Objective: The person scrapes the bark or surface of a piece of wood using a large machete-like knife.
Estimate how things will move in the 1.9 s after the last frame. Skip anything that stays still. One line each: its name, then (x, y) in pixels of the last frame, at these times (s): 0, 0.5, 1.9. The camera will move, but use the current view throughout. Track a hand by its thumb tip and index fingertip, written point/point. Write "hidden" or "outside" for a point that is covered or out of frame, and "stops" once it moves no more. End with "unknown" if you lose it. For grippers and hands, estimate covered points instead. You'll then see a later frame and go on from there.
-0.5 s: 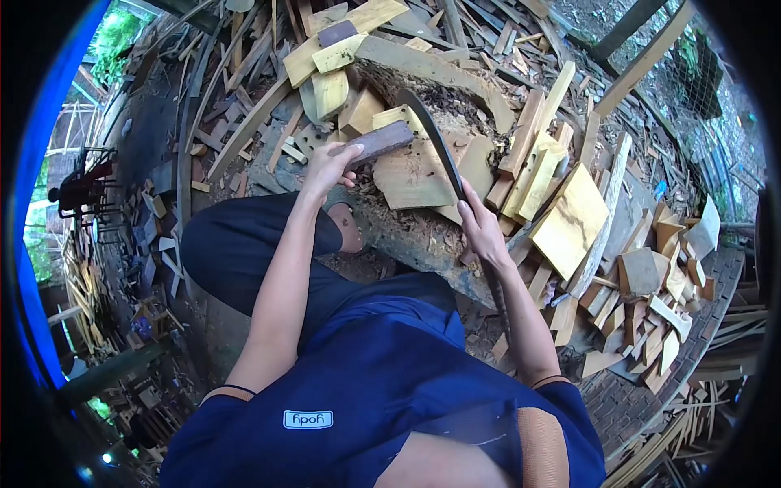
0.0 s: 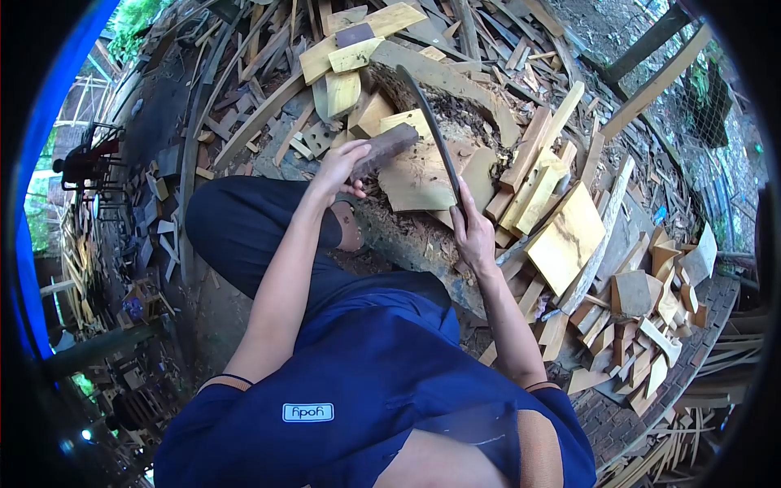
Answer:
dark brown wood block: (383, 148) (378, 141) (395, 131)
long dark machete: (439, 144) (425, 150) (430, 121)
left hand: (367, 148)/(368, 146) (377, 162)/(370, 128) (388, 143)/(385, 121)
right hand: (453, 210)/(462, 178) (440, 209)/(447, 175) (446, 191)/(455, 152)

